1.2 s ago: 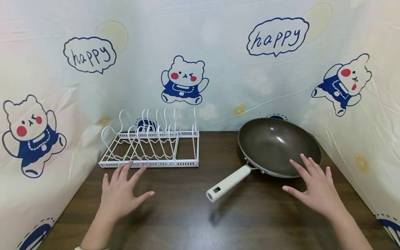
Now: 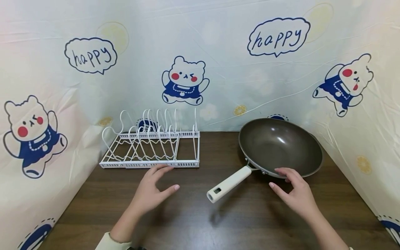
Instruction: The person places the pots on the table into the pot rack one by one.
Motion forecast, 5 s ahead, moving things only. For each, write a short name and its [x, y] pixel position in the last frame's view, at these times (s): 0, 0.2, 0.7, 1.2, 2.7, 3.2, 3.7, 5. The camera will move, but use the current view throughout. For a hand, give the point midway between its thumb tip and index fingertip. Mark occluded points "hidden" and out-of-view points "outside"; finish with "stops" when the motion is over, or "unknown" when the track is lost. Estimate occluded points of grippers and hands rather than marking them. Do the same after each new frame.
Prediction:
white wok with dark interior and cream handle: [279, 149] [279, 149] [279, 149] [279, 149] [278, 148] [280, 146] [281, 137] [283, 131]
left hand: [170, 178] [175, 178] [188, 178] [201, 180] [218, 191] [221, 194] [221, 198] [218, 211]
right hand: [268, 179] [263, 180] [252, 181] [246, 184] [233, 177] [234, 177] [235, 177] [233, 188]

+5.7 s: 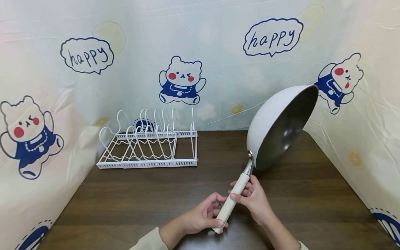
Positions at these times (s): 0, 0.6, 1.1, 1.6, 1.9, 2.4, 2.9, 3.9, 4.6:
white wok with dark interior and cream handle: [278, 128] [273, 126] [265, 124] [270, 121] [271, 117] [263, 111] [254, 108] [217, 96] [188, 102]
left hand: [221, 214] [220, 218] [222, 217] [217, 214] [214, 205] [213, 199] [210, 199] [196, 195] [192, 199]
right hand: [230, 188] [230, 189] [232, 186] [226, 183] [222, 177] [217, 173] [211, 171] [189, 168] [184, 172]

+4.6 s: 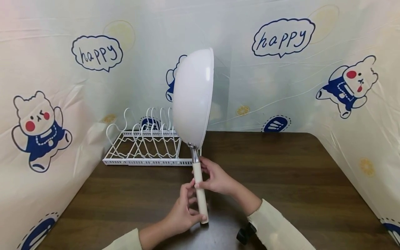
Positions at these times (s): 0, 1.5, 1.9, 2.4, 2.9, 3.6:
white wok with dark interior and cream handle: [194, 101] [190, 122] stops
white wire pot rack: [155, 142] [155, 142] [155, 142] [155, 142] [154, 147] [153, 151]
left hand: [195, 199] [199, 213] [192, 195] [194, 178] [197, 179] [199, 177]
right hand: [188, 171] [190, 189] [190, 187] [188, 188] [192, 190] [195, 189]

